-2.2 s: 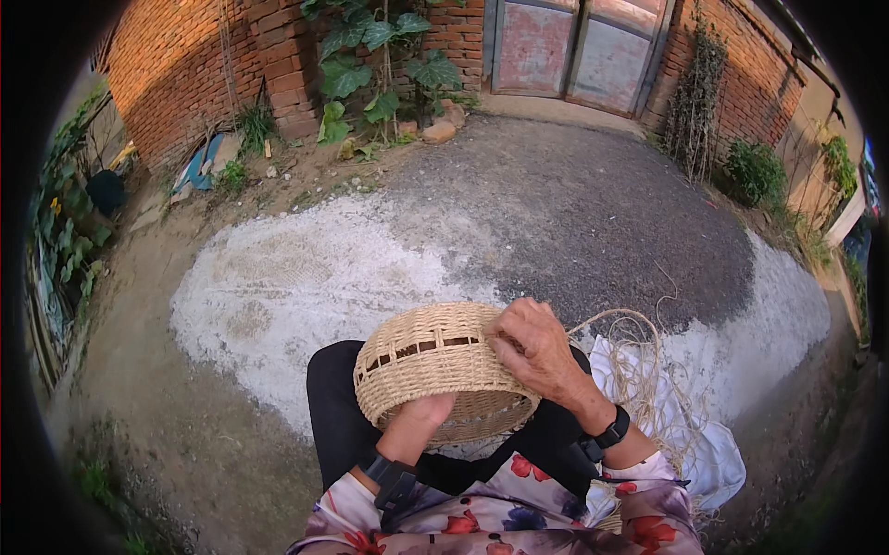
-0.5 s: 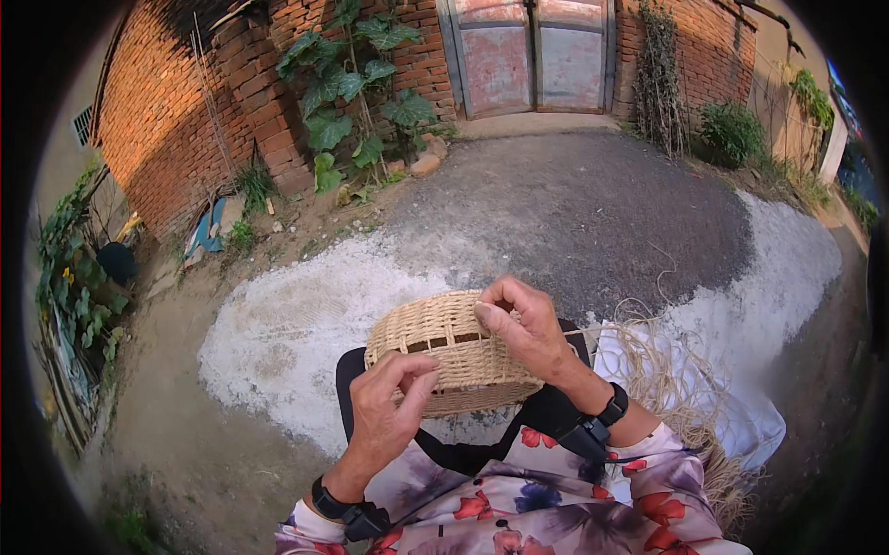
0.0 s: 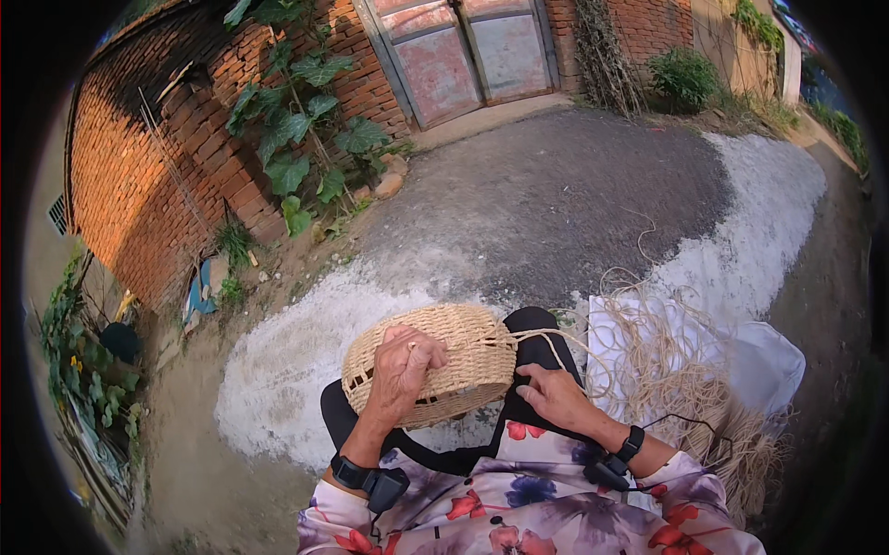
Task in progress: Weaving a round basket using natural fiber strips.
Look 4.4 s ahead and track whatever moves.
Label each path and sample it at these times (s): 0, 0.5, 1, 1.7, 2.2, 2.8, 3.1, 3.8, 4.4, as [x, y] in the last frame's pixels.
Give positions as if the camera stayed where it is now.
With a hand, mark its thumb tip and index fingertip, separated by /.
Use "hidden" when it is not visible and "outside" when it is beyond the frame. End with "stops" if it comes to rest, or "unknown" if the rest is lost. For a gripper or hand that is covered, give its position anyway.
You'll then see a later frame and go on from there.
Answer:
round woven basket: [433, 361] [437, 374] stops
twisted fiber weaving strand: [542, 333] [517, 284] [549, 295] [337, 403] [507, 356] [329, 376] [347, 428] [501, 367] [348, 400]
left hand: [430, 344]/[434, 365] [394, 349]/[415, 377] [397, 348]/[416, 379] [189, 413]/[202, 429] [416, 378]/[407, 377] [274, 381]/[268, 392] [208, 448]/[201, 443] [407, 392]/[402, 386] [319, 425]/[319, 428]
right hand: [516, 396]/[518, 379] [490, 350]/[489, 338] [609, 238]/[612, 230] [580, 345]/[582, 332] [521, 367]/[523, 358] [538, 362]/[541, 347] [531, 359]/[531, 345] [510, 354]/[505, 349] [525, 351]/[522, 348]

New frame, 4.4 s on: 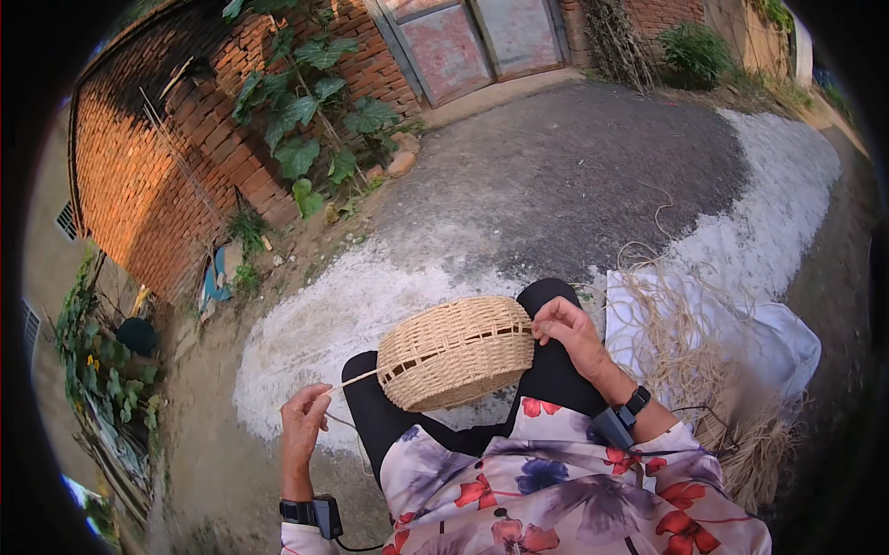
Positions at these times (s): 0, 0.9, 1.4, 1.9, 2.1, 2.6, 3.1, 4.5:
twisted fiber weaving strand: [361, 377] [355, 419] [364, 420] [567, 124] [543, 261] [499, 387] [520, 391] [475, 309]
left hand: [331, 403]/[332, 406] [435, 372]/[452, 366] [460, 378]/[475, 369] [458, 371]/[471, 375] [462, 371]/[468, 375] [468, 342]/[479, 331] [479, 347]/[484, 332] [450, 341]/[473, 328]
right hand: [544, 325]/[540, 321] [523, 318]/[531, 313] [400, 404]/[390, 393] [660, 164]/[651, 156] [563, 268]/[556, 266] [502, 311]/[499, 311] [506, 323]/[510, 320] [477, 297]/[477, 298]

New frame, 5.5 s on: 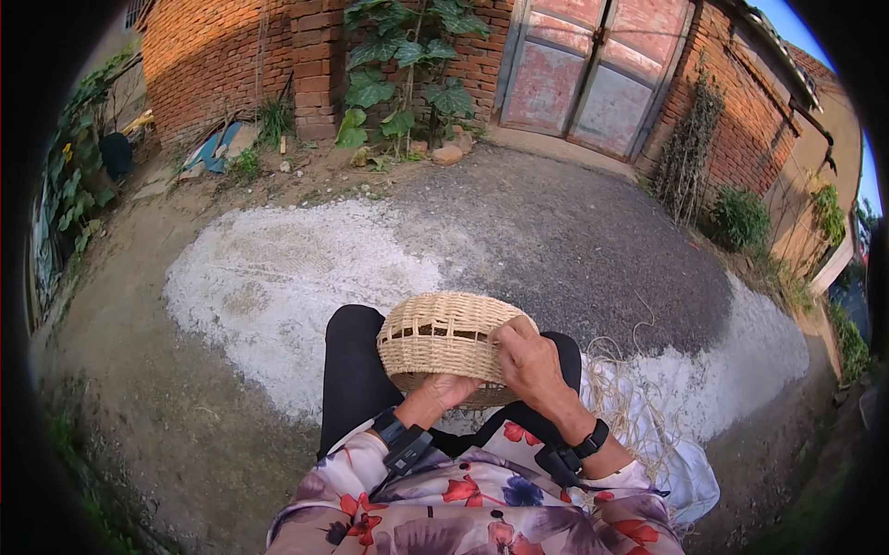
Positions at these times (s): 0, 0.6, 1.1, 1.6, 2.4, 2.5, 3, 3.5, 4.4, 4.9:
round woven basket: [456, 343] [456, 343] [456, 347] [462, 346] [476, 347] [475, 346] [458, 343] [473, 345] stops
twisted fiber weaving strand: [489, 337] [492, 340] [552, 341] [550, 372] [552, 363] [550, 369] [372, 319] [594, 351] [397, 365] [397, 363]
left hand: [465, 339]/[482, 334] [470, 338]/[493, 335] [458, 337]/[486, 336] [451, 327]/[483, 329] [452, 322]/[440, 320] [435, 323]/[424, 326] [328, 296]/[319, 299] [458, 327]/[447, 325] [390, 301]/[388, 299] [363, 300]/[364, 292]
right hand: [504, 348]/[497, 340] [502, 349]/[504, 342] [457, 329]/[458, 312] [538, 316]/[525, 312] [560, 371]/[563, 364] [542, 385]/[548, 358] [544, 356]/[545, 344] [662, 354]/[667, 353] [556, 380]/[557, 375] [557, 381]/[557, 374]

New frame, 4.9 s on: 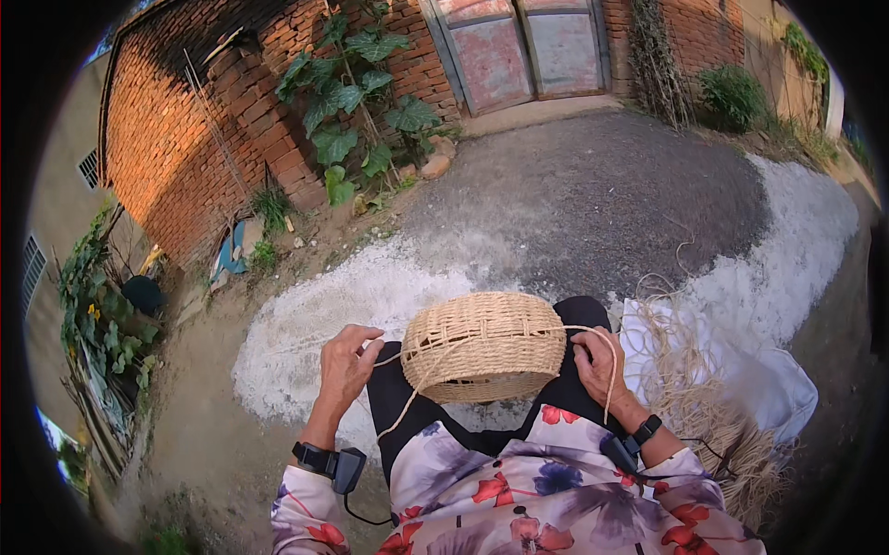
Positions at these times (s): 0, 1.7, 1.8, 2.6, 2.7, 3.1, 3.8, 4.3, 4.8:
round woven basket: [483, 347] [481, 347] [480, 346] [475, 348] [474, 349] [466, 350] [460, 351] [466, 353] [471, 354]
twisted fiber weaving strand: [417, 388] [393, 364] [392, 363] [388, 357] [377, 369] [377, 402] [479, 420] [529, 403] [556, 407]
left hand: [370, 345]/[369, 338] [378, 364]/[380, 378] [377, 364]/[379, 378] [384, 353]/[389, 359] [360, 340]/[365, 339] [450, 408]/[460, 400] [466, 338]/[486, 330] unknown
right hand: [581, 349]/[578, 341] [561, 331]/[554, 327] [562, 332]/[555, 328] [533, 341]/[525, 336] [537, 342]/[529, 336] [450, 379]/[448, 384] [478, 321]/[472, 316] [531, 330]/[540, 334] [539, 335]/[542, 329]

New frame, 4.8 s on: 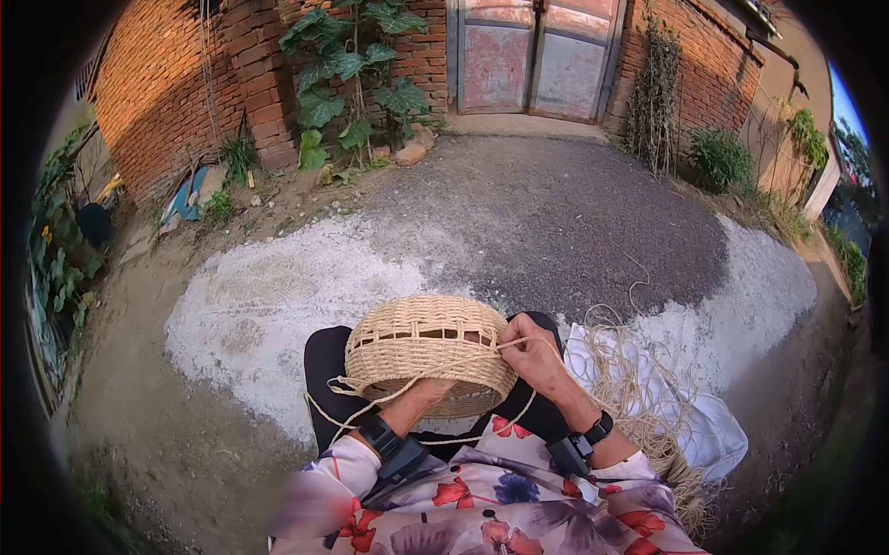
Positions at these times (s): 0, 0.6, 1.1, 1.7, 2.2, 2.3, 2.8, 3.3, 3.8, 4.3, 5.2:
twisted fiber weaving strand: [511, 419] [513, 405] [477, 409] [467, 413] [458, 448] [460, 449] [461, 452] [459, 448] [443, 445] [448, 448] [459, 445]
left hand: [473, 342]/[493, 338] [469, 326]/[490, 324] [459, 348]/[481, 343] [477, 373]/[488, 370] [384, 383]/[389, 379] [395, 401]/[398, 399] [436, 345]/[454, 336] [438, 338]/[459, 335] [444, 334]/[469, 329] [418, 332]/[455, 320] [417, 332]/[445, 319]
right hand: [505, 346]/[510, 342] [507, 339]/[509, 336] [495, 318]/[496, 315] [491, 326]/[489, 326] [514, 327]/[514, 324] [508, 337]/[508, 331] [485, 338]/[490, 335] [471, 337]/[474, 332] [411, 300]/[419, 289] [430, 300]/[423, 297] [448, 334]/[450, 328]

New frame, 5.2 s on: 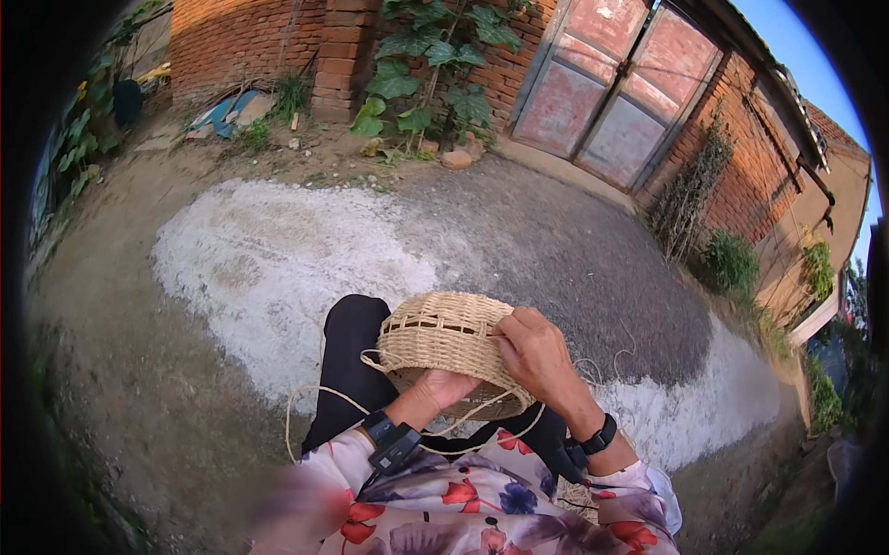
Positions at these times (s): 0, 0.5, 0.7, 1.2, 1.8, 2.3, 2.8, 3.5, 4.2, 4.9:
twisted fiber weaving strand: [479, 447] [478, 445] [476, 446] [484, 422] [468, 437] [569, 375] [569, 367] [574, 364] [528, 389] [399, 285]
left hand: [455, 329]/[481, 325] [454, 327]/[482, 322] [452, 325]/[485, 323] [460, 393]/[473, 398] [493, 307]/[487, 328] [201, 202]/[206, 198] [426, 330]/[416, 317] [397, 291]/[387, 291] [377, 309]/[376, 290] [332, 257]/[321, 264]
right hand: [500, 340]/[503, 336] [500, 332]/[497, 327] [492, 341]/[481, 331] [491, 309]/[493, 303] [474, 450]/[465, 427] [618, 386]/[608, 382] [587, 394]/[572, 391] [576, 398]/[568, 394] [530, 389]/[528, 402] [571, 382]/[566, 377]

